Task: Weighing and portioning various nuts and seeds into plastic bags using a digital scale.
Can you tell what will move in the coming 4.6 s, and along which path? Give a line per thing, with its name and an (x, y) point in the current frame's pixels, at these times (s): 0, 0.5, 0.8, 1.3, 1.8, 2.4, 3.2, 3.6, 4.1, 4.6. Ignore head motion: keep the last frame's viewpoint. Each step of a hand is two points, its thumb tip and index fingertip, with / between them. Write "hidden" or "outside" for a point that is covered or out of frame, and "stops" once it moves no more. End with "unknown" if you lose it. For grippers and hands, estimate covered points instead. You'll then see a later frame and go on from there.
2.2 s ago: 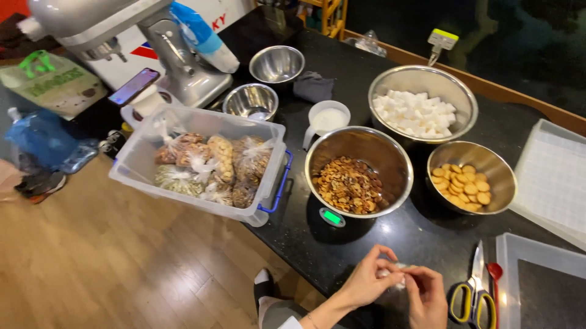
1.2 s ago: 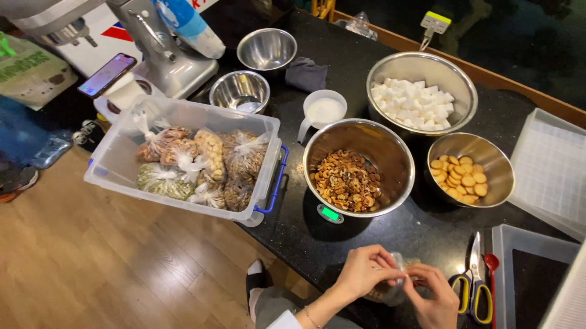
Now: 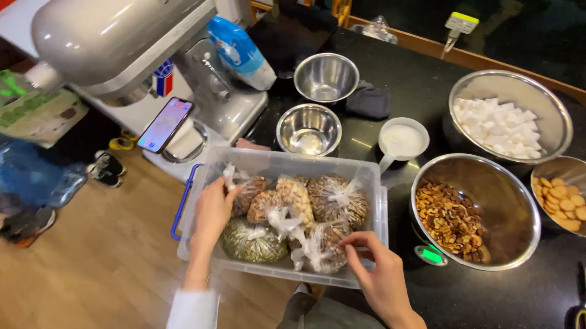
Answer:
clear bag of almonds: (245, 192) (283, 217) (292, 244) stops
clear bag of cashews: (266, 207) (266, 207) (266, 207) (270, 196) (429, 320) outside outside outside (488, 312) (494, 325)
left hand: (240, 188)/(230, 193) (285, 213)/(272, 205) (310, 258)/(293, 246) (261, 183)/(258, 197) (483, 275)/(445, 279) outside outside outside (521, 325)/(488, 290) outside/(498, 295)
right hand: (348, 248)/(343, 244) (317, 232)/(311, 224) (307, 249)/(304, 247) (307, 231)/(296, 221) (461, 301)/(467, 285) outside outside outside (514, 321)/(511, 303) outside/(485, 310)

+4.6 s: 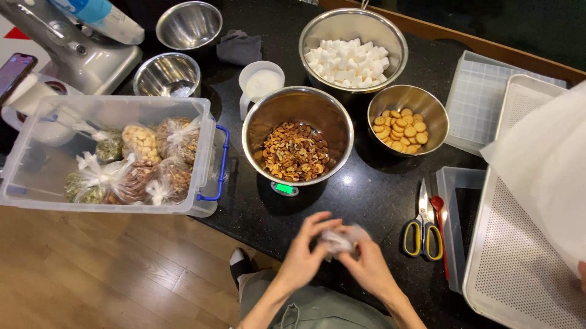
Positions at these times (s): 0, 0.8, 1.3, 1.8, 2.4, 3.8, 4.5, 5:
clear bag of cashews: (338, 243) (333, 235) (326, 222) (321, 229) (313, 211) (317, 213) (311, 220) (311, 213)
left hand: (334, 244)/(330, 214) (338, 236)/(327, 239) (317, 223)/(318, 234) (283, 223)/(291, 222) (280, 210)/(288, 210) (279, 211)/(289, 208) (290, 234)/(296, 225) (286, 219)/(296, 217)
right hand: (336, 251)/(332, 232) (344, 232)/(346, 226) (395, 245)/(366, 233) (332, 247)/(335, 233) (316, 152)/(302, 152) (314, 110)/(309, 120) (319, 212)/(314, 219) (281, 142)/(284, 130)

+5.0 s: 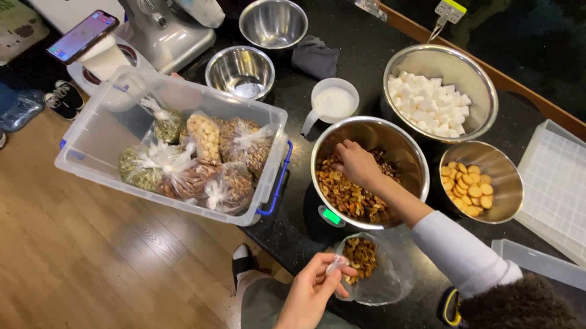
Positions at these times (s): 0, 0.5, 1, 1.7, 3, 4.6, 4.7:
clear bag of cashews: (368, 266) (370, 262) (369, 265) (363, 268) (358, 249) outside outside
left hand: (339, 263)/(347, 263) (337, 254)/(344, 252) (334, 262)/(340, 260) (339, 272)/(342, 266) (322, 251)/(329, 228) outside/(352, 294) outside
right hand: (334, 167)/(339, 156) (343, 159)/(342, 157) (331, 169)/(330, 162) (354, 272)/(352, 247) (329, 244)/(319, 245) outside outside

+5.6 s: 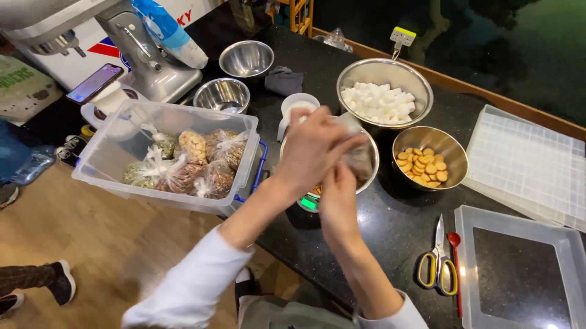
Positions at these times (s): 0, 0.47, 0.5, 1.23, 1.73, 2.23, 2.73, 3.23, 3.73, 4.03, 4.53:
clear bag of cashews: (355, 154) (296, 223) (295, 224) (275, 249) (170, 199) (199, 222) (141, 121) (162, 152) stops
large clear bag of green pumpkin seeds: (142, 175) (142, 175) (142, 175) (142, 175) (142, 175) (142, 175) (142, 175) (174, 191) (80, 72) (324, 213) (363, 262)
left hand: (364, 143)/(343, 146) (307, 218)/(310, 215) (306, 219)/(310, 216) (256, 289)/(273, 286) (163, 237)/(160, 245) (161, 184)/(129, 198) (139, 89)/(131, 79) (177, 191)/(176, 183) (64, 138)/(63, 118) (324, 217)/(323, 221) (361, 263)/(365, 253)
right hand: (317, 176)/(309, 167) (299, 242)/(301, 240) (301, 243)/(302, 242) (290, 263)/(278, 236) (157, 204)/(164, 220) (217, 250)/(218, 244) (141, 115)/(151, 127) (188, 156)/(187, 155) (269, 181)/(258, 178) (321, 264)/(331, 225) (370, 276)/(383, 269)

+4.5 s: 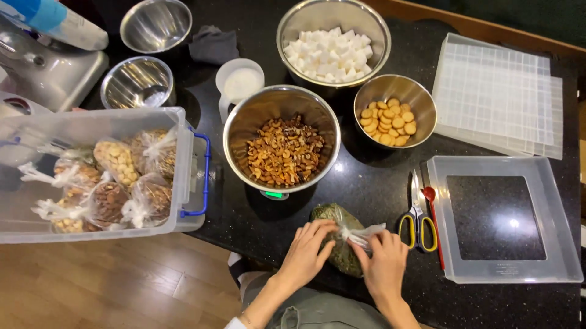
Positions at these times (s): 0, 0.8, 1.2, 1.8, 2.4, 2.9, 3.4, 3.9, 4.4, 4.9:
left hand: (337, 242)/(339, 229) (332, 239)/(328, 225) (318, 227)/(312, 226) (319, 239)/(319, 234) (304, 216)/(308, 215) (304, 210)/(310, 211) (311, 229)/(306, 225) (310, 236)/(302, 229) (315, 230)/(312, 233) (294, 205)/(294, 205)
right hand: (349, 246)/(361, 236) (348, 236)/(348, 221) (400, 233)/(390, 221) (334, 242)/(329, 218) (329, 228)/(333, 231) (280, 147)/(291, 153) (261, 121)/(284, 138) (264, 158)/(269, 129) (328, 239)/(333, 236) (326, 225)/(328, 227)

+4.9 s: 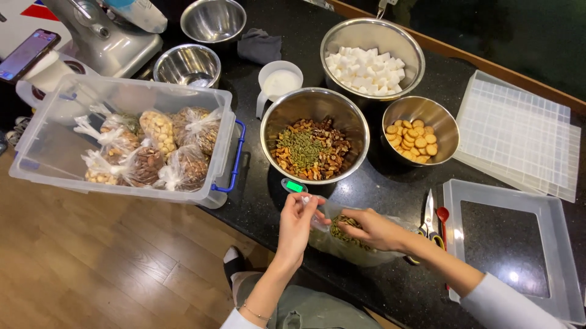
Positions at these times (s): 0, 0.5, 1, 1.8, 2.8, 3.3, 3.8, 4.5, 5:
left hand: (314, 198)/(313, 199) (330, 224)/(327, 226) (334, 232)/(329, 231) (331, 231)/(327, 230) (336, 227)/(332, 224) (329, 229)/(326, 224) (327, 223)/(325, 221) (329, 220)/(328, 219) (331, 226)/(329, 224)
right hand: (339, 226)/(340, 228) (296, 156)/(298, 144) (298, 131)/(313, 139) (292, 143)/(298, 143) (339, 227)/(347, 245) (304, 161)/(307, 148) (302, 142)/(304, 148) (320, 118)/(317, 126) (319, 118)/(314, 129)

